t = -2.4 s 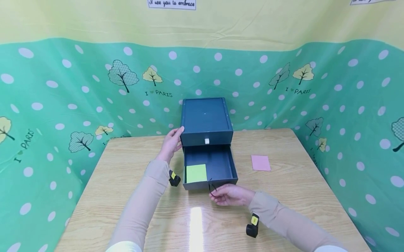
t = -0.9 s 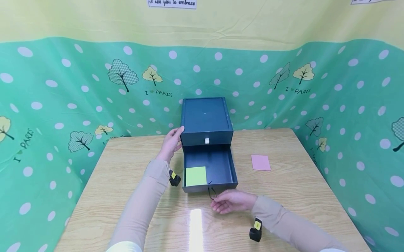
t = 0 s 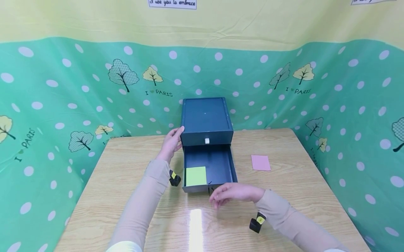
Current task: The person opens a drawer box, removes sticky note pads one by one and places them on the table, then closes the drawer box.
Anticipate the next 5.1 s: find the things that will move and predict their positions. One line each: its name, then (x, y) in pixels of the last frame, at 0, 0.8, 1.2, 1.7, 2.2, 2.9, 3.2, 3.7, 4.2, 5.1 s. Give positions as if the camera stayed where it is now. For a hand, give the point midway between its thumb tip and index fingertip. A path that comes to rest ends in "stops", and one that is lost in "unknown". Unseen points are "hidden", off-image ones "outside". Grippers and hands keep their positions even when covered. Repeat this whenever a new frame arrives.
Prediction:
right hand: (210, 202) (204, 168) (198, 160) (194, 161) (195, 164) (198, 168) (200, 171) stops

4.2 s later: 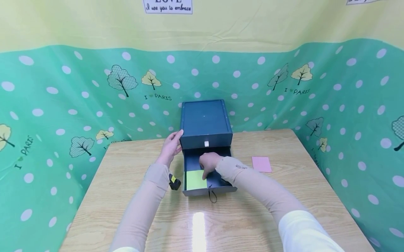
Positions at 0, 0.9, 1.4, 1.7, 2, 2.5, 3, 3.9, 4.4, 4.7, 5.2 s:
green sticky note pad: (197, 180) (196, 179) (196, 179) (196, 179) (196, 179) (196, 178) (197, 176) (198, 172) (200, 169) (202, 167) (206, 166)
right hand: (201, 177) (201, 176) (201, 173) (200, 173) (200, 172) (199, 170) (200, 169) (201, 165) (203, 162) (206, 160) (210, 159)

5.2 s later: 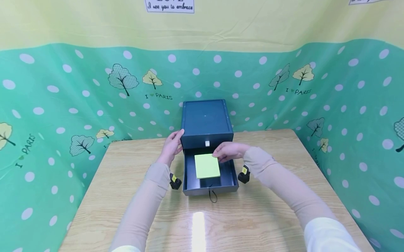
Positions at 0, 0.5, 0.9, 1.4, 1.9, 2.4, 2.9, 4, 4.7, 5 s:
green sticky note pad: (207, 166) (215, 165) (221, 164) (231, 165) (243, 169) (254, 173) (265, 181) (269, 185) stops
right hand: (211, 159) (218, 158) (225, 157) (235, 158) (246, 164) (256, 168) (268, 175) (274, 180) stops

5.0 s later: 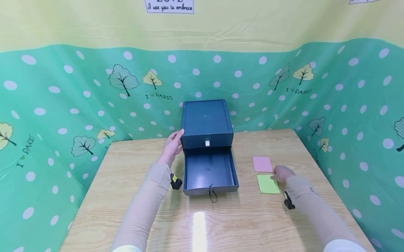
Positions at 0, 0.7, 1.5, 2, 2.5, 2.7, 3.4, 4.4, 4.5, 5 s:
right hand: (273, 179) (273, 179) (272, 179) (271, 175) (270, 170) (267, 166) (254, 161) (234, 166) (233, 170) (226, 186)

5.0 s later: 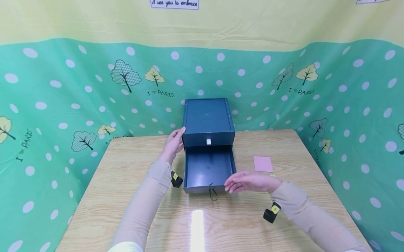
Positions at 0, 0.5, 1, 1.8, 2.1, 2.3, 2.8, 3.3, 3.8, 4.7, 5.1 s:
right hand: (227, 185) (222, 202) (218, 208) (207, 207) (205, 204) (206, 204) (208, 204) (208, 203) (207, 198) (206, 195) (205, 193)

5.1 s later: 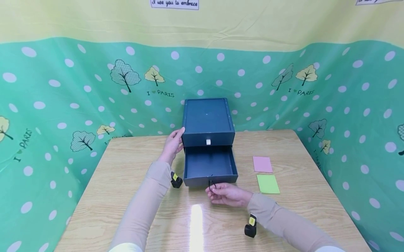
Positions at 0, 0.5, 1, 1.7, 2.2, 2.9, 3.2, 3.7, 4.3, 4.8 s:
dark blue drawer with black loop pull: (210, 167) (210, 166) (210, 164) (210, 162) (210, 161) (209, 160) (209, 159) (209, 158) stops
right hand: (205, 193) (204, 190) (204, 187) (204, 182) (204, 179) (204, 176) (204, 174) (204, 170) (203, 167) (203, 165)

